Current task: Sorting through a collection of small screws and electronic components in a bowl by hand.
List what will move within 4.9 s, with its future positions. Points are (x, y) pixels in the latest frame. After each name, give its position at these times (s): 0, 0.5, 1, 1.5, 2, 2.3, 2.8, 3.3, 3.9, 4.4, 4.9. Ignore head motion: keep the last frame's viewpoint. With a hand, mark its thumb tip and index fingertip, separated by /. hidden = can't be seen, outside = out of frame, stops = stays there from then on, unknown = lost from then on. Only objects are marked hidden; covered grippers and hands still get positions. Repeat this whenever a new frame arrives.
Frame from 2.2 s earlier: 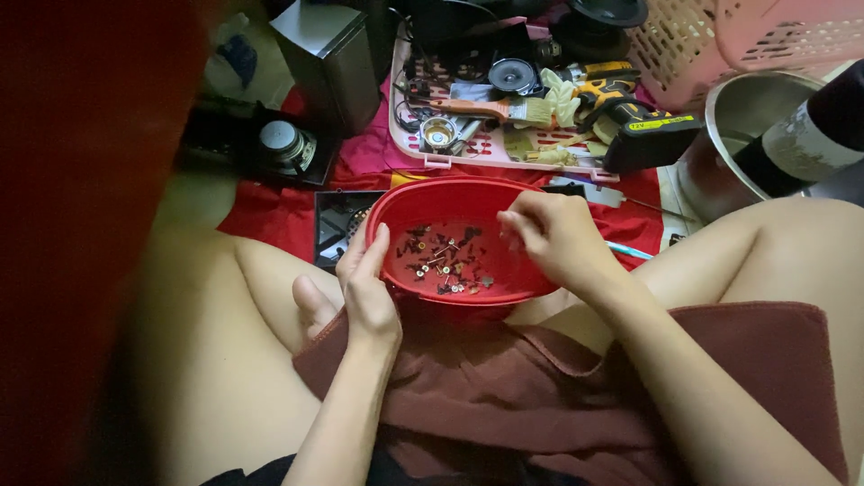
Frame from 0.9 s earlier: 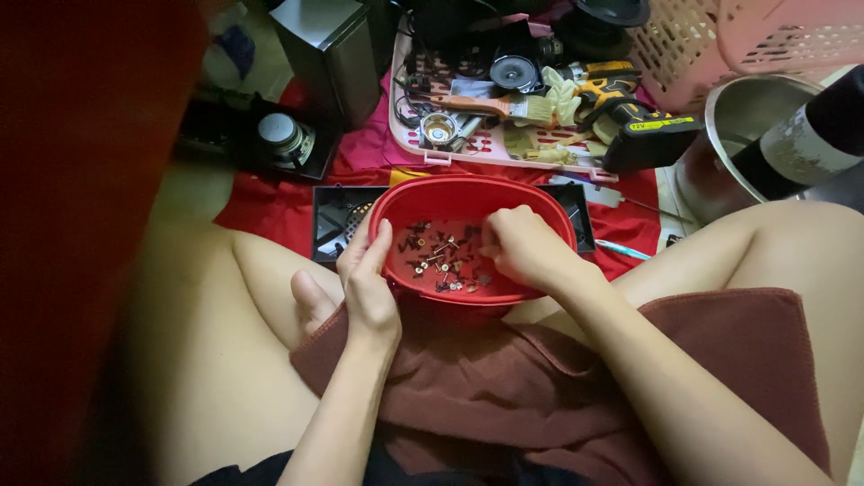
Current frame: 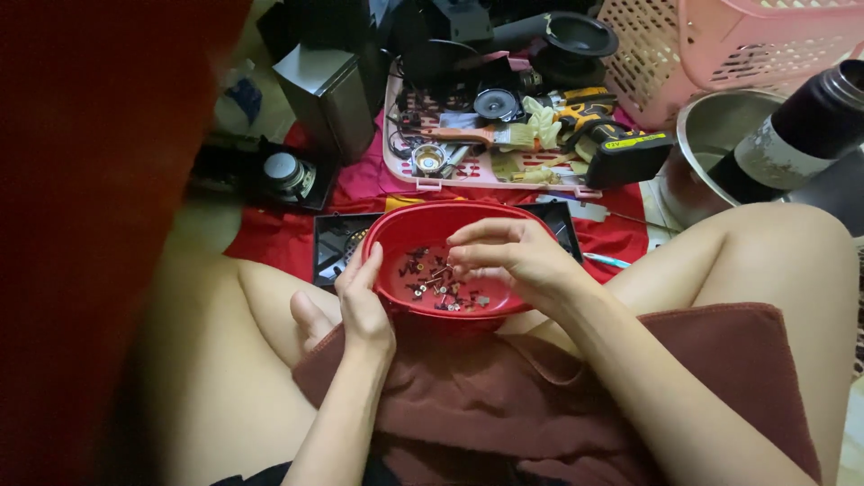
small black screw: hidden (476, 236) (476, 231) (479, 227) (479, 226) (476, 228) (476, 230) (477, 222) (489, 224) (487, 224) (475, 227)
right hand: (456, 255)/(453, 238) (478, 227)/(467, 228) (484, 222)/(464, 220) (483, 221)/(464, 217) (483, 218)/(471, 215) (483, 225)/(472, 211) (480, 230)/(473, 210) (478, 222)/(475, 217) (490, 213)/(490, 221) (489, 214)/(482, 215) (480, 231)/(472, 219)

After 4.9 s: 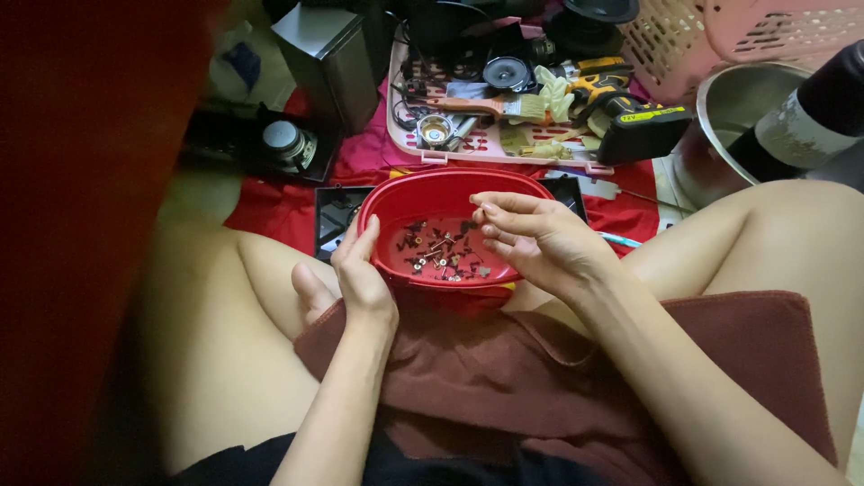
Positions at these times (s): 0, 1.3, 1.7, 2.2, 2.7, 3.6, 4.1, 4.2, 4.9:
small black screw: (481, 205) (506, 208) (507, 204) (517, 198) hidden hidden (509, 195) (512, 190) (519, 190)
right hand: (486, 208)/(478, 196) (521, 174)/(489, 186) (540, 153)/(477, 166) (535, 155)/(485, 163) (497, 192)/(486, 197) (496, 207)/(477, 199) (520, 167)/(509, 190) (524, 161)/(514, 188) (519, 156)/(516, 193)

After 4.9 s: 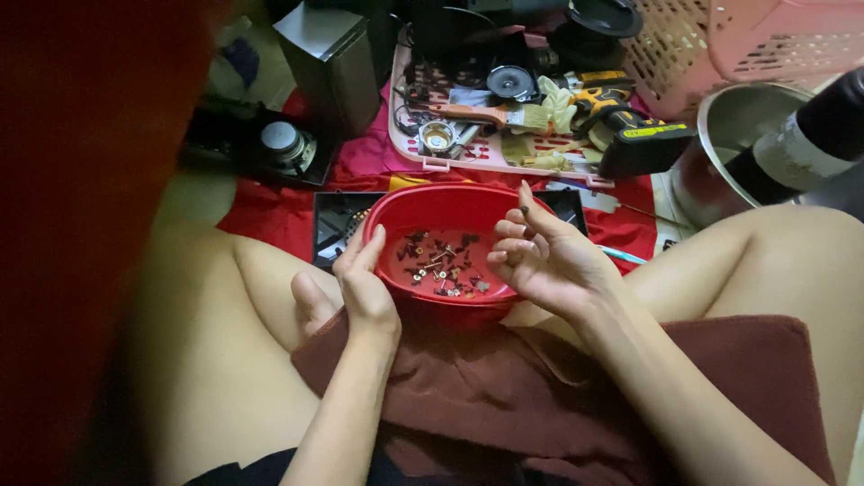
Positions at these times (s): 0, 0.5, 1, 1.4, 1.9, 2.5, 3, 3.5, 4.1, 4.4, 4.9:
red oval plastic bowl: (463, 246) (464, 247) (470, 267) (462, 266) (533, 250) (485, 267) (475, 273) stops
left hand: (378, 226)/(382, 202) (380, 231)/(384, 205) (395, 242)/(401, 217) (392, 263)/(393, 229) (480, 290)/(457, 247) (415, 262)/(413, 227) (385, 242)/(395, 211) (392, 240)/(395, 207) (397, 244)/(397, 212) (393, 246)/(396, 215) (386, 252)/(395, 216)
right hand: (526, 177)/(521, 212) (474, 229)/(475, 236) (482, 280)/(482, 260) (490, 281)/(484, 276) (526, 273)/(522, 266) (527, 266)/(518, 261) (506, 279)/(489, 278) (508, 280)/(488, 283) (513, 270)/(487, 276) (510, 274)/(486, 278) (507, 279)/(482, 274)

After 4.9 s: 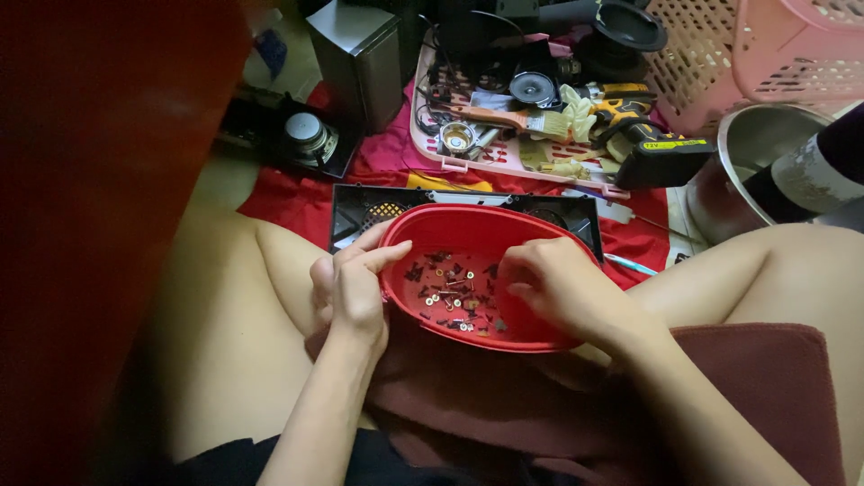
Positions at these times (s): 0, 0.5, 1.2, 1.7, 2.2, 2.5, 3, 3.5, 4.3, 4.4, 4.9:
left hand: (400, 252)/(410, 216) (412, 244)/(413, 209) (410, 246)/(414, 215) (400, 258)/(402, 222) (397, 252)/(397, 219) (397, 252)/(393, 220) (393, 253)/(392, 223) (388, 255)/(387, 224) stops
right hand: (520, 286)/(494, 279) (509, 294)/(488, 292) (489, 314)/(483, 321) (492, 312)/(485, 317) (506, 312)/(497, 314) (505, 303)/(488, 305) (484, 298)/(474, 292) (486, 278)/(475, 280) (490, 260)/(484, 261) stops

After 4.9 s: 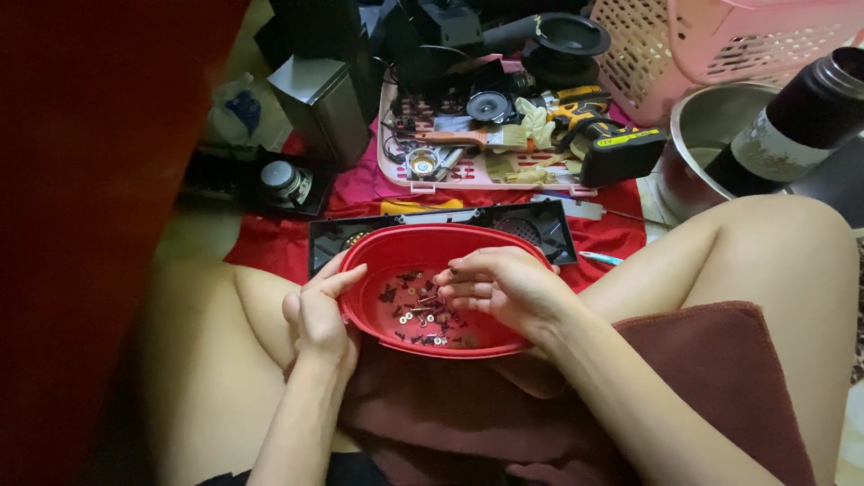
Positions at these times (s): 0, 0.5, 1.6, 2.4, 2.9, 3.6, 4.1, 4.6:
small black screw: (452, 269) (455, 267) (450, 271) (467, 239) (467, 237) hidden hidden hidden
right hand: (454, 266)/(448, 265) (455, 263)/(448, 259) (451, 264)/(446, 263) (469, 231)/(458, 238) (475, 229)/(458, 234) (453, 293)/(445, 288) (440, 303)/(440, 298) (445, 299)/(446, 297)

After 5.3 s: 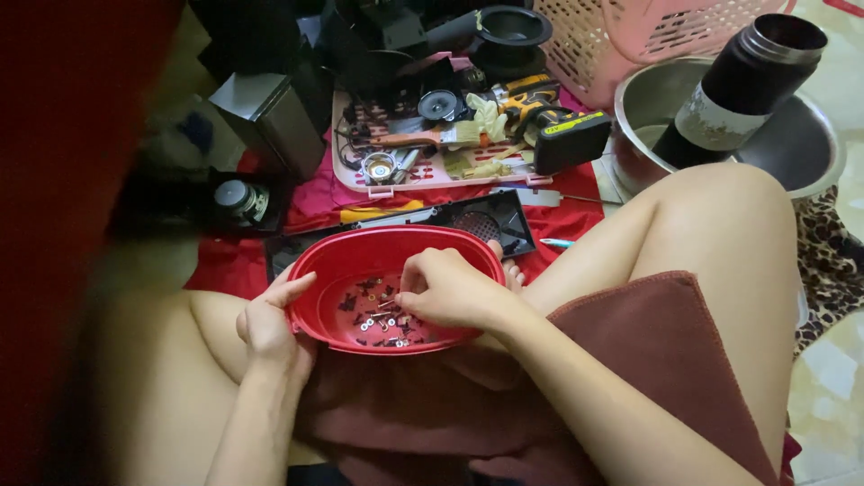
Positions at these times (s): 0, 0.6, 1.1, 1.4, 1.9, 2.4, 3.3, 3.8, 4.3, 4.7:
right hand: (402, 301)/(406, 299) (403, 299)/(406, 299) (402, 297)/(407, 297) (403, 299)/(405, 297) (403, 300)/(407, 297) (388, 301)/(399, 283) (383, 308)/(396, 295) (392, 303)/(404, 295) stops

